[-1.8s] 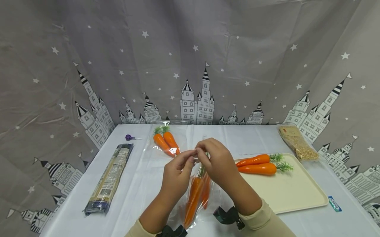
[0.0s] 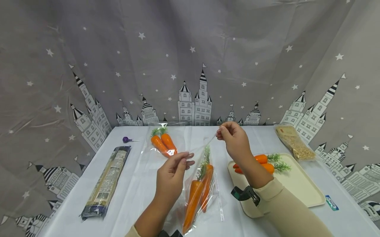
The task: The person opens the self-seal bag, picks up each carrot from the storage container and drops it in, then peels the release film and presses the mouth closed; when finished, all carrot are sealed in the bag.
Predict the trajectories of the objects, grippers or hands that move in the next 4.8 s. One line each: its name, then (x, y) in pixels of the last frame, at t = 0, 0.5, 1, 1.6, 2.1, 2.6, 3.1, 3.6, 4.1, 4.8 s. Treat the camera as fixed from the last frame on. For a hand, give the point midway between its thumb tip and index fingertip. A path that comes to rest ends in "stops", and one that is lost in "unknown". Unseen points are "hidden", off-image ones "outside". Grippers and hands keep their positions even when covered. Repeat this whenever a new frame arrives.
thin release film strip: (212, 140) (219, 137) (229, 135) (238, 136) hidden hidden hidden (254, 149) (254, 149) hidden
right hand: (213, 128) (224, 124) (237, 121) (249, 121) (254, 126) (258, 135) (260, 135) (216, 142) (201, 152) (216, 144)

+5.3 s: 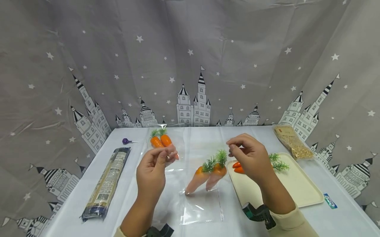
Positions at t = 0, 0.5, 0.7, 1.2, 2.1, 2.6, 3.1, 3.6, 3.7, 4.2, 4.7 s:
clear self-seal bag with two carrots: (202, 171) (203, 171) (203, 172) (207, 175) (207, 176) (207, 175) (207, 175) (204, 179) (203, 180) (205, 180) (208, 182)
left hand: (161, 150) (165, 151) (165, 151) (168, 153) (167, 156) (171, 153) (175, 155) (179, 158) (178, 158) (179, 159) (182, 161)
right hand: (222, 145) (224, 144) (224, 143) (230, 147) (231, 152) (231, 149) (224, 148) (189, 157) (184, 159) (192, 162) (210, 162)

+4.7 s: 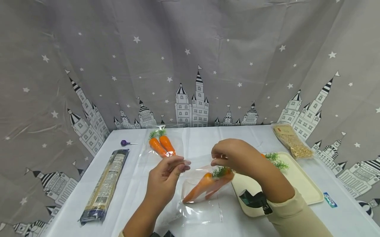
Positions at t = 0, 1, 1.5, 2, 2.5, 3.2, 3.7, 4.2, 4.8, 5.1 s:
clear self-seal bag with two carrots: (205, 184) (207, 181) (207, 182) (206, 179) (201, 166) (196, 147) (196, 135) (196, 138) stops
left hand: (179, 163) (176, 163) (178, 164) (196, 192) (190, 183) (185, 159) (183, 142) (184, 146) stops
right hand: (207, 163) (226, 158) (228, 159) (225, 158) (204, 166) (196, 154) (195, 138) (197, 139) (201, 141) (203, 142)

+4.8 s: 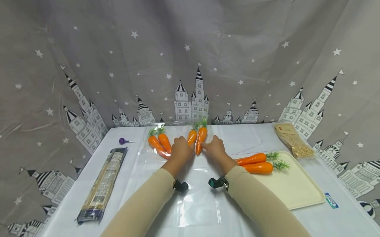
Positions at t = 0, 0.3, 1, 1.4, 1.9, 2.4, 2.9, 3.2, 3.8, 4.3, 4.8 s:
clear self-seal bag: (184, 196) (184, 196) (184, 196) (182, 195) (181, 195) (179, 195) (177, 193) stops
left hand: (182, 143) (184, 145) (190, 188) (186, 193) (188, 185) (187, 189) (183, 187) stops
right hand: (201, 140) (202, 140) (201, 180) (200, 192) unknown

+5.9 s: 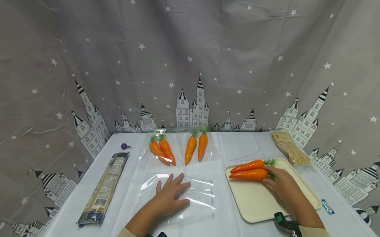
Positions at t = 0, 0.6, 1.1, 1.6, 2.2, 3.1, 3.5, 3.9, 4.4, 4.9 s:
orange carrot with green top: (252, 174) (241, 178) (230, 185) (220, 189) (209, 191) (199, 193) (196, 196) (194, 200) (190, 206) (188, 207)
right hand: (255, 173) (245, 175) (233, 180) (224, 185) (212, 188) (201, 192) (198, 195) (194, 199) (194, 202) (194, 203)

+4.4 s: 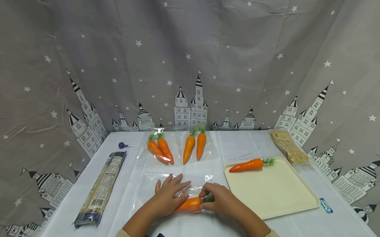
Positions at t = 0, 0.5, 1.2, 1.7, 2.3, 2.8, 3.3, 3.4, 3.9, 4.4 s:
right hand: (193, 202) (192, 203) (198, 195) (215, 178) (239, 159) (250, 160) (249, 161) stops

